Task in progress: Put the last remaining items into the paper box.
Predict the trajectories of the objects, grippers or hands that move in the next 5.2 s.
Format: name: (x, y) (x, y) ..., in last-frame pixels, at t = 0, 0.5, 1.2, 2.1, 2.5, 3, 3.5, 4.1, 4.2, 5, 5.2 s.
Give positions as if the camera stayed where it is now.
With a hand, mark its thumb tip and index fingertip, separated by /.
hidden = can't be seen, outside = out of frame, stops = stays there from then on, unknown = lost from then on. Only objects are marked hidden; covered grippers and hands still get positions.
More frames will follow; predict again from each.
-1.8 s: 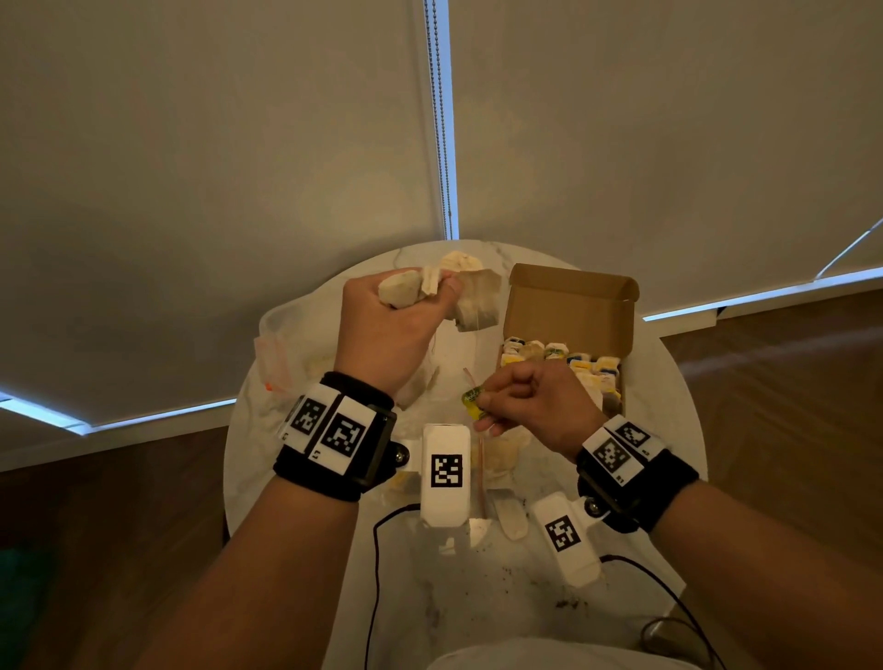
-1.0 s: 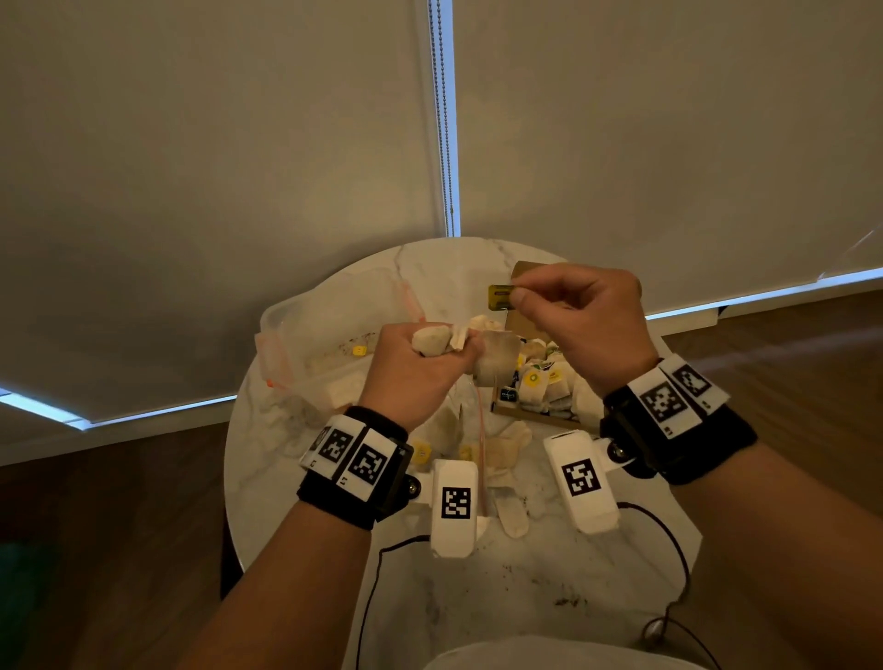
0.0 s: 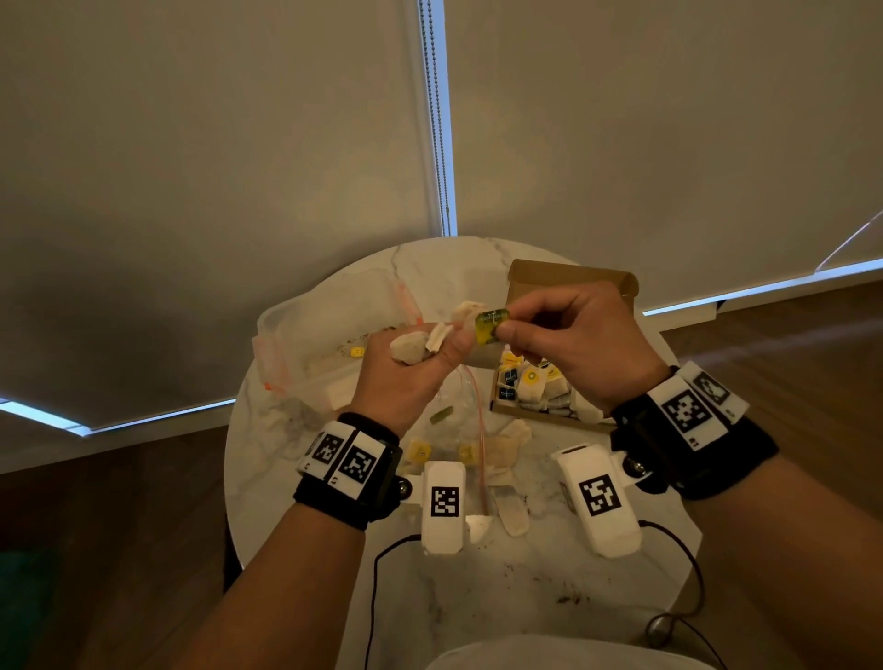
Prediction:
bunch of white tea bags: (418, 344) (417, 342) (419, 330) (424, 331) (423, 332) (438, 376) (438, 379) (450, 378) (450, 377) (443, 348) (429, 347)
tea bag with green-yellow tag: (480, 336) (475, 335) (614, 359) (604, 364) hidden hidden hidden hidden hidden hidden hidden
tea bag with yellow tag: hidden hidden hidden hidden hidden (460, 360) (462, 374) (474, 366) (475, 365) (492, 354) (477, 346)
left hand: (465, 326)/(461, 350) (462, 320)/(451, 360) (459, 308)/(469, 319) (461, 310)/(469, 326) (461, 311)/(470, 329) (441, 322)/(472, 345) (436, 327)/(471, 346) (446, 331)/(477, 358) (443, 329)/(474, 355) (485, 357)/(490, 345) (466, 345)/(464, 343)
right hand: (499, 328)/(499, 321) (490, 323)/(486, 312) (622, 348)/(620, 341) (618, 374)/(601, 368) (553, 325)/(540, 322) (467, 336)/(467, 329) (479, 377)/(470, 353) (479, 390)/(462, 392) (477, 382)/(463, 381) (506, 345)/(492, 343) (515, 323)/(514, 317)

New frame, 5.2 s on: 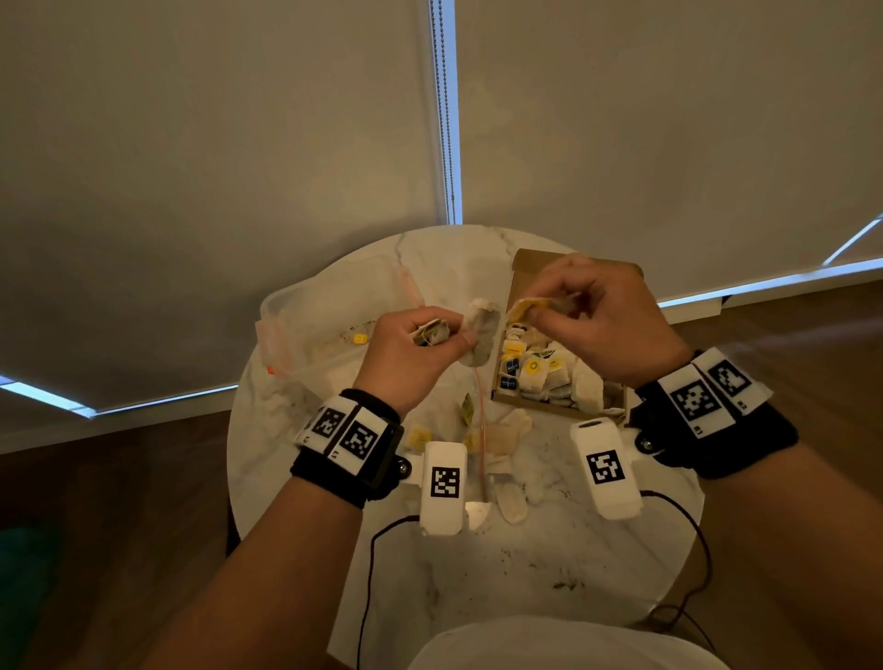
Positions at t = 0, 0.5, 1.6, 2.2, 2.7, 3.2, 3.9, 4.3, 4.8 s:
bunch of white tea bags: (432, 333) (439, 335) (456, 321) (462, 347) (470, 369) (465, 369) (454, 332) (446, 333) (440, 336)
tea bag with yellow tag: (480, 333) (491, 329) (514, 351) hidden hidden (520, 370) stops
left hand: (469, 332)/(467, 329) (477, 332)/(480, 327) (482, 309)/(493, 311) (454, 311)/(502, 323) (473, 345)/(503, 345) (471, 346)/(505, 347) (502, 324)/(500, 325) (477, 325)/(498, 321) (459, 305)/(497, 325)
right hand: (519, 310)/(518, 305) (496, 320)/(499, 310) (512, 334)/(510, 335) (473, 354)/(477, 329) (499, 363)/(503, 359) (534, 350)/(532, 340) (531, 325)/(507, 332) (537, 308)/(533, 304) (513, 304)/(515, 298)

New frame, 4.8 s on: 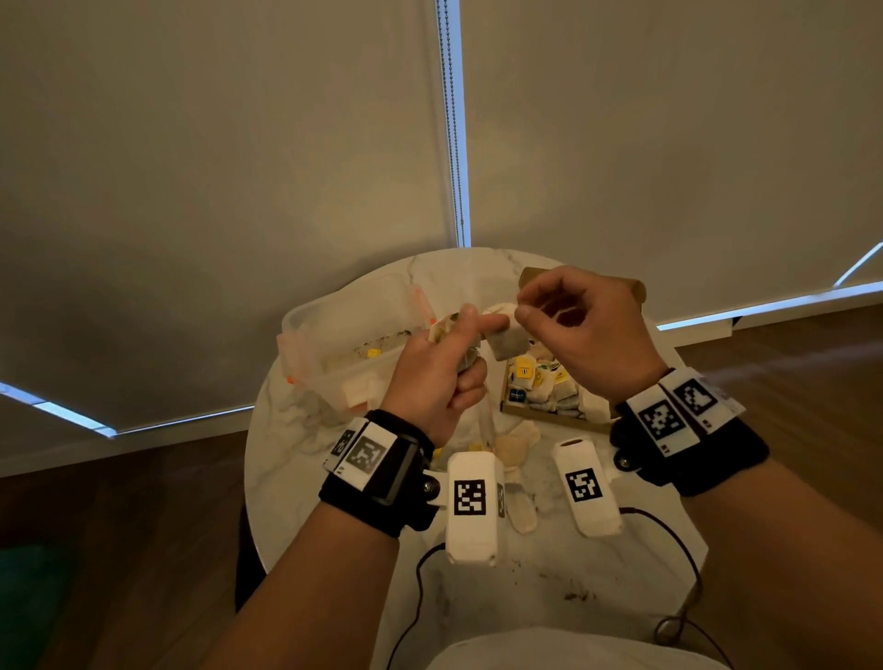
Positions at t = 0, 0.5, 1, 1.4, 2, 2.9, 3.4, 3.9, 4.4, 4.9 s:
bunch of white tea bags: (450, 336) (464, 350) (473, 347) (486, 337) (453, 302) (390, 314) (439, 342) (447, 332) (439, 323) (436, 306)
tea bag with green-yellow tag: hidden hidden hidden hidden (470, 402) (567, 404) (517, 355) (483, 344) (487, 340) (495, 322)
left hand: (467, 306)/(502, 325) (436, 294)/(490, 330) (450, 295)/(494, 329) (477, 290)/(498, 325) (450, 280)/(482, 285) (384, 302)/(406, 297) (477, 340)/(469, 344) (484, 322)/(488, 329) (473, 316)/(479, 320) (467, 302)/(471, 309)
right hand: (516, 306)/(518, 301) (477, 330)/(481, 329) (487, 314)/(488, 311) (496, 308)/(497, 306) (463, 408)/(460, 404) (561, 393)/(552, 388) (520, 344)/(524, 336) (493, 327)/(485, 320) (490, 326)/(490, 328) (491, 363)/(480, 356)

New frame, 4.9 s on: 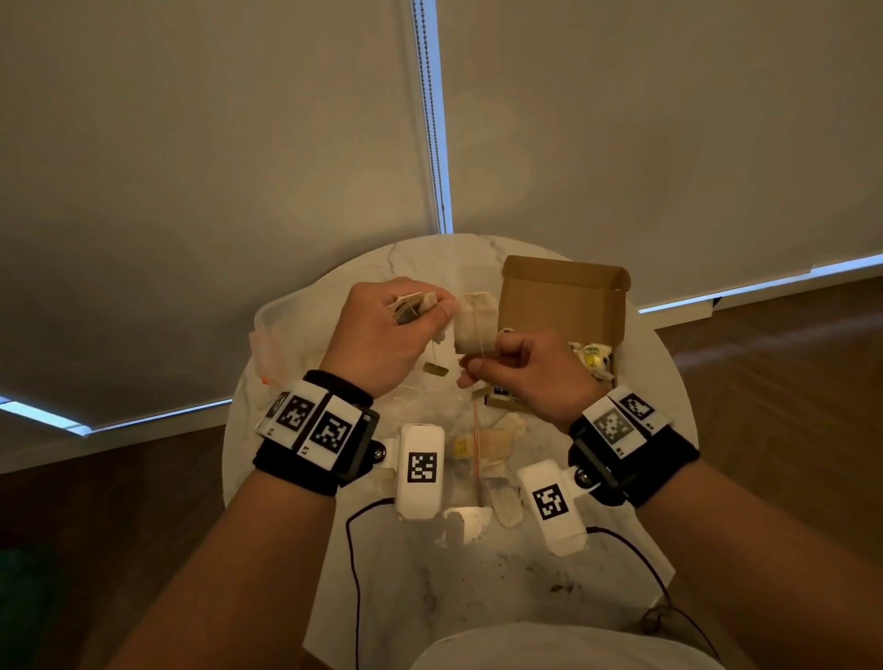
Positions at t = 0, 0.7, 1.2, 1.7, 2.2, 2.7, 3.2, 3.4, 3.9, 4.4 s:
bunch of white tea bags: (413, 307) (421, 297) (431, 318) (428, 332) (415, 327) (417, 327) (417, 311) (416, 315) (416, 324) (415, 326)
tea bag with green-yellow tag: (476, 322) (485, 313) (497, 336) (483, 353) (509, 334) (467, 341) (577, 302) (571, 348) (550, 358) (552, 362)
left hand: (445, 302)/(450, 309) (454, 294)/(458, 300) (465, 321)/(471, 322) (464, 329)/(470, 339) (441, 320)/(460, 306) (452, 331)/(456, 321) (444, 305)/(457, 305) (444, 312)/(456, 311) (440, 320)/(452, 319) (439, 324)/(451, 318)
right hand: (473, 364)/(461, 356) (484, 402)/(483, 397) (493, 311)/(486, 306) (509, 312)/(499, 313) (521, 331)/(518, 324) (478, 333)/(473, 297) (586, 297)/(587, 290) (578, 341)/(580, 338) (556, 363)/(552, 363) (588, 359)/(567, 354)

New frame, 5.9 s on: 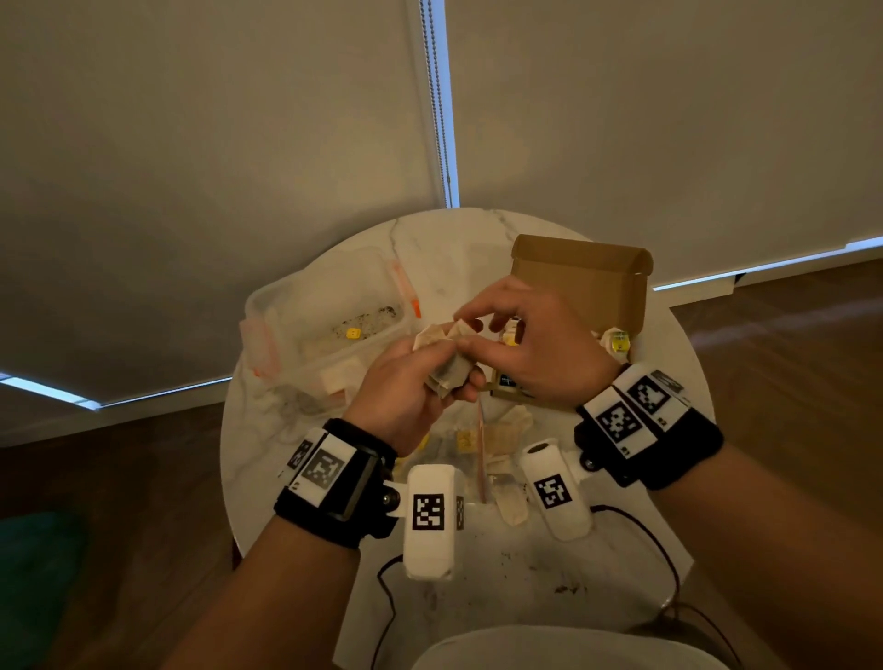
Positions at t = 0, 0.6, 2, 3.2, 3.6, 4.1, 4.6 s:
bunch of white tea bags: (446, 355) (420, 362) hidden hidden hidden hidden hidden
tea bag with green-yellow tag: hidden (519, 314) (476, 355) (479, 324) (479, 312) (477, 307) (490, 357)
left hand: (448, 345)/(477, 339) (435, 349)/(453, 349) (471, 355)/(481, 339) (467, 311)/(472, 294) (464, 299)/(468, 287) (465, 294)/(465, 283) (478, 341)/(481, 331)
right hand: (457, 340)/(453, 325) (532, 308)/(532, 294) (482, 335)/(474, 334) (478, 373)/(471, 353) (482, 401)/(469, 396) (486, 421)/(471, 406) (504, 314)/(494, 304)

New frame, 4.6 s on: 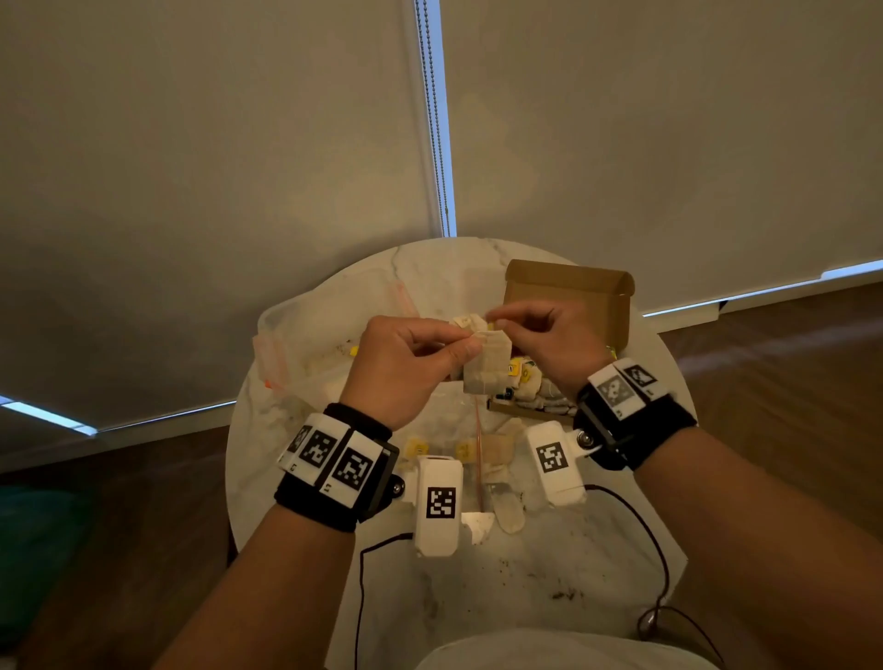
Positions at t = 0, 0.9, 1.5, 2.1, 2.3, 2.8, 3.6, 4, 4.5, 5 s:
tea bag with green-yellow tag: (487, 359) (488, 376) (553, 314) (586, 379) (576, 382) (590, 373) (590, 373) (590, 373) (590, 373) hidden
stack of beige tea bags: (495, 449) (495, 449) (495, 449) (495, 449) (495, 449) (490, 478) (523, 442) (506, 377) (466, 407) (462, 412)
clear zip bag: (442, 424) (442, 424) (442, 424) (442, 424) (442, 424) (420, 418) (430, 412) (421, 384) stops
left hand: (476, 342)/(479, 332) (451, 356)/(482, 341) (456, 359)/(468, 345) (445, 404)/(459, 398) (487, 449)/(505, 433) (457, 473)/(452, 472) (459, 461)/(447, 462) (450, 368)/(481, 396) (452, 368)/(493, 380) (459, 380)/(478, 375)
right hand: (499, 322)/(490, 313) (504, 369)/(498, 361) (563, 308)/(563, 302) (589, 369)/(592, 361) (567, 369)/(565, 374) (517, 520)/(459, 438) (534, 444)/(525, 428) (514, 390)/(504, 369) (481, 411)/(457, 377) (494, 388)/(499, 369)

